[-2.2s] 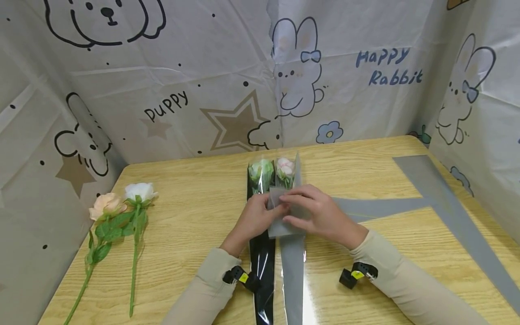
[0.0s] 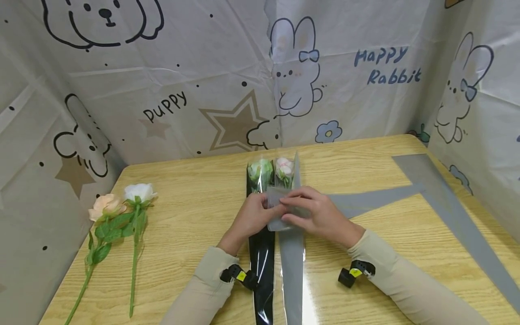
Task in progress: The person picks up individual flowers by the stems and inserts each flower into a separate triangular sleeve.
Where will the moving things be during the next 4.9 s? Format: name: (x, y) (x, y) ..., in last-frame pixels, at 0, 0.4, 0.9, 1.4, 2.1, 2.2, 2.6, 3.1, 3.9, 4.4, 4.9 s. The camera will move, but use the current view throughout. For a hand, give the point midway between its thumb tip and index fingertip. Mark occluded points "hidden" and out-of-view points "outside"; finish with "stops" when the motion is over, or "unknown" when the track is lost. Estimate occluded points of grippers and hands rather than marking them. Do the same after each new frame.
white rose with green stem: (137, 227) (137, 227) (137, 227) (137, 227) (137, 227) (137, 227) (137, 227) (142, 230) (145, 220) (140, 206) (143, 200)
grey triangular flower sleeve: (341, 205) (340, 201) (339, 198) (347, 203) (352, 206) (353, 206) (353, 206) (354, 206) (356, 206) stops
left hand: (278, 205) (276, 205) (274, 203) (263, 196) (178, 180) (162, 183) (133, 201) (138, 212) (144, 204) (138, 184) (135, 174)
right hand: (276, 209) (279, 206) (281, 205) (283, 201) stops

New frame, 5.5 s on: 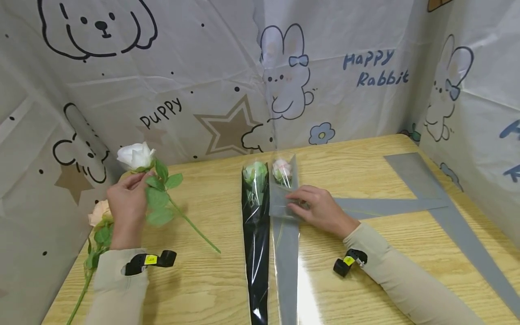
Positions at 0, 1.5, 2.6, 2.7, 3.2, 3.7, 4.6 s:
white rose with green stem: (164, 192) (212, 176) (244, 182) (245, 184) (250, 184) (260, 187) (275, 194)
left hand: (149, 171) (193, 166) (222, 170) (224, 171) (229, 172) (238, 174) (255, 183)

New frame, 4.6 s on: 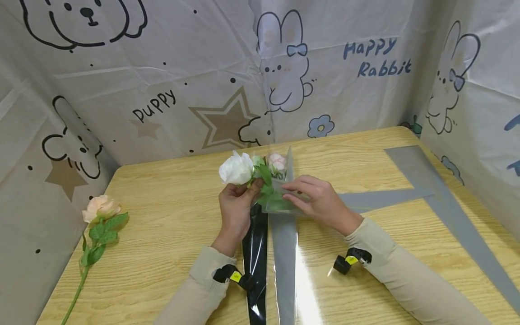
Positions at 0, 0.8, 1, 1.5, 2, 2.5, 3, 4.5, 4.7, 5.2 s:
white rose with green stem: (272, 190) (279, 193) (279, 194) (282, 188) (285, 182) (287, 180) (282, 184) (293, 198) (293, 196) (296, 187)
grey triangular flower sleeve: (348, 201) (349, 201) (350, 200) (354, 200) (358, 197) (362, 195) (358, 204) (366, 208) (366, 206) (374, 200)
left hand: (252, 179) (260, 187) (260, 188) (256, 188) (252, 185) (269, 194) (269, 182) (278, 200) (270, 198) (257, 190)
right hand: (277, 193) (276, 191) (277, 192) (283, 185) (290, 177) (294, 172) (287, 180) (291, 176) (292, 176) (301, 169)

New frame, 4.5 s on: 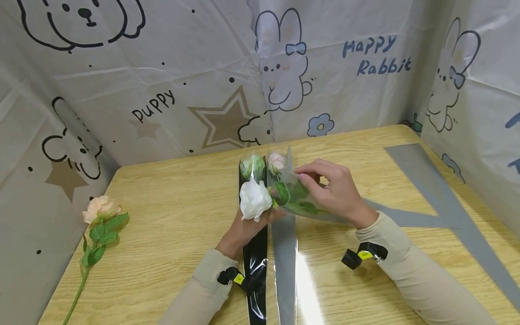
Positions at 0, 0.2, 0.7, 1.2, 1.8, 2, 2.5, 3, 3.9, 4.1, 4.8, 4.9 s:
white rose with green stem: (292, 198) (293, 196) (296, 186) (298, 185) (298, 185) (299, 186) (301, 190) (304, 195) (307, 197) stops
grey triangular flower sleeve: (366, 208) (365, 205) (373, 199) (375, 200) (375, 200) (375, 201) (375, 204) stops
left hand: (278, 199) (270, 197) (257, 190) (241, 172) (244, 173) (245, 173) (249, 175) (253, 178) (257, 179) (259, 180) (263, 181) (263, 181)
right hand: (290, 175) (291, 176) (301, 169) (304, 168) (301, 169) (301, 169) (297, 171) (295, 178) stops

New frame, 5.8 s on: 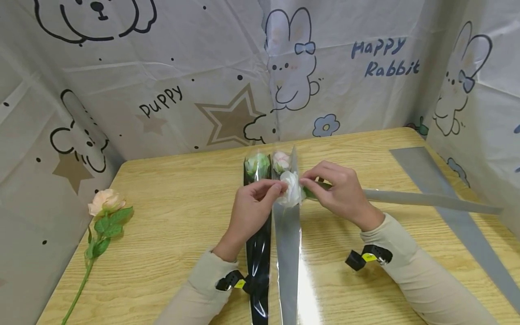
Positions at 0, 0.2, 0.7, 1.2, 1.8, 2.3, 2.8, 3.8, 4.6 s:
white rose with green stem: (310, 191) (310, 191) (314, 194) (312, 194) (313, 192) (311, 194) (307, 200) (304, 204) (304, 206)
left hand: (277, 185) (277, 185) (266, 178) (275, 184) (282, 189) (286, 192) (288, 194) stops
right hand: (295, 181) (295, 183) (296, 180) (294, 181) (293, 184) (291, 185) (289, 187) (287, 190) (286, 191)

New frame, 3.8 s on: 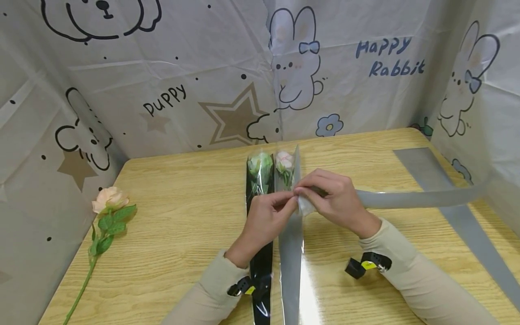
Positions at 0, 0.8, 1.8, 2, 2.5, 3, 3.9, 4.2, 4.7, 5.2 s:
white rose with green stem: (307, 204) (307, 206) (335, 196) (336, 196) (329, 205) (329, 208) (325, 209) (331, 203) (330, 204) (328, 207)
grey triangular flower sleeve: (383, 200) (387, 205) (391, 204) (392, 204) (386, 209) (385, 214) stops
right hand: (290, 190) (289, 190) (310, 165) (311, 164) (299, 174) (299, 175) (296, 177) (304, 170) (303, 172) (298, 176)

